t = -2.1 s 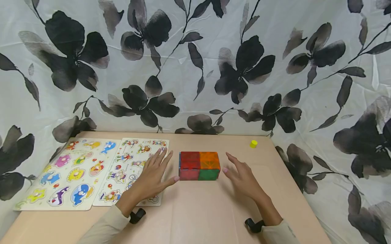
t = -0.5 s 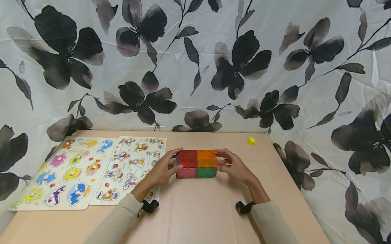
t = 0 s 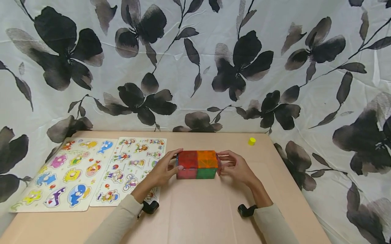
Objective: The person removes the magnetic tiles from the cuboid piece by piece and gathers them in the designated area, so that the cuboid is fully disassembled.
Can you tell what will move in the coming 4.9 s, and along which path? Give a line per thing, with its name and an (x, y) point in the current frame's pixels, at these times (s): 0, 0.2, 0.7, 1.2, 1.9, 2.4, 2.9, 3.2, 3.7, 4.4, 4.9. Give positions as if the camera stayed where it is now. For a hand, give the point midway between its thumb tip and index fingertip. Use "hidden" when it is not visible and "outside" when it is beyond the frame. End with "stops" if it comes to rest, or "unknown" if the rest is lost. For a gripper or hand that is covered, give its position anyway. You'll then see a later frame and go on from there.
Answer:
pink square magnetic tile: (218, 163) (220, 163) (224, 161) (227, 153) stops
orange square magnetic tile: (207, 159) (207, 159) (207, 159) (207, 159) (207, 159) (207, 159) (213, 151) (232, 148) (245, 153) stops
right hand: (218, 162) (220, 164) (229, 159) (235, 153) (226, 157) (213, 161) (220, 152) (239, 150) (253, 153) (227, 162) (211, 170)

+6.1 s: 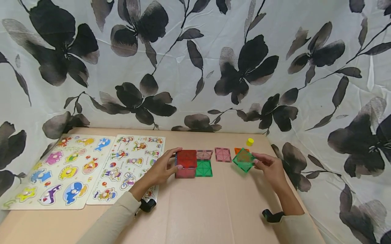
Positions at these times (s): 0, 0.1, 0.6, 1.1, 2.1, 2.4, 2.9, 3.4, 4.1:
green square magnetic tile: (244, 160) (247, 158) (260, 155) stops
pink square magnetic tile: (204, 155) (204, 155) (204, 155) (204, 155) (205, 155) (204, 156) (205, 155) (212, 151) (226, 169)
right hand: (254, 158) (257, 157) (269, 155) (270, 156) (209, 152) (206, 152) (209, 151) (219, 147) (233, 162)

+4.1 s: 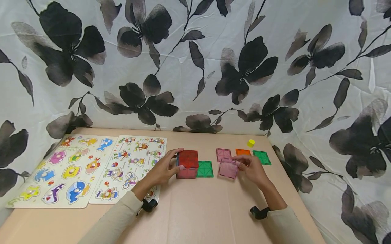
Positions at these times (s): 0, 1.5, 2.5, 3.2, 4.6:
pink square magnetic tile: (228, 169) hidden (230, 177) stops
green square magnetic tile: (205, 169) (206, 168) (209, 175) (225, 171) (251, 177)
right hand: (234, 162) (205, 167) (210, 168) (230, 166) (258, 174)

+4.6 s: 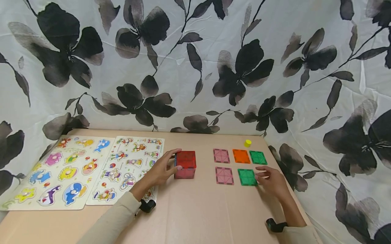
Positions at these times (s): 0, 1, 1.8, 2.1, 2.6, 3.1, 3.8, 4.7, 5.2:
red square magnetic tile: (186, 159) (186, 159) (186, 157) (186, 156) (201, 152) (227, 155) (262, 166) (268, 178) (268, 178)
right hand: (255, 174) (196, 161) (191, 158) (193, 153) (208, 153) (235, 156) (271, 169) (278, 179) (246, 167)

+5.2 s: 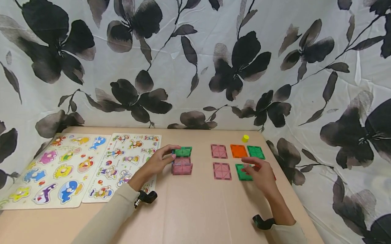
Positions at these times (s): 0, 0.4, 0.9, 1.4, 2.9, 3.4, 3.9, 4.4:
pink square magnetic tile: (182, 169) (182, 169) (181, 171) (181, 172) (220, 196) stops
right hand: (243, 163) (205, 169) (186, 173) (186, 177) (225, 189) (228, 182) (201, 164) (185, 157)

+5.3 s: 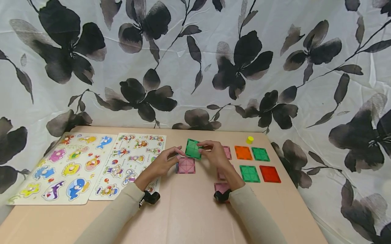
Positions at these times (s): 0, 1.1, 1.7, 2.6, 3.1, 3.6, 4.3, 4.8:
green square magnetic tile: (194, 149) (241, 179) (252, 192) stops
pink square magnetic tile: (186, 165) (186, 165) (186, 165) (186, 165) (186, 165) (187, 165) (192, 168) (208, 172)
blue square magnetic tile: (177, 165) (177, 165) (177, 165) (176, 165) (176, 164) (173, 162) (175, 166) (189, 171)
left hand: (180, 157) (180, 157) (180, 157) (180, 157) (179, 155) (174, 158) (172, 168) (186, 172)
right hand: (197, 149) (245, 172) (256, 187) (228, 173) (193, 165) (186, 167) (193, 171) (209, 174)

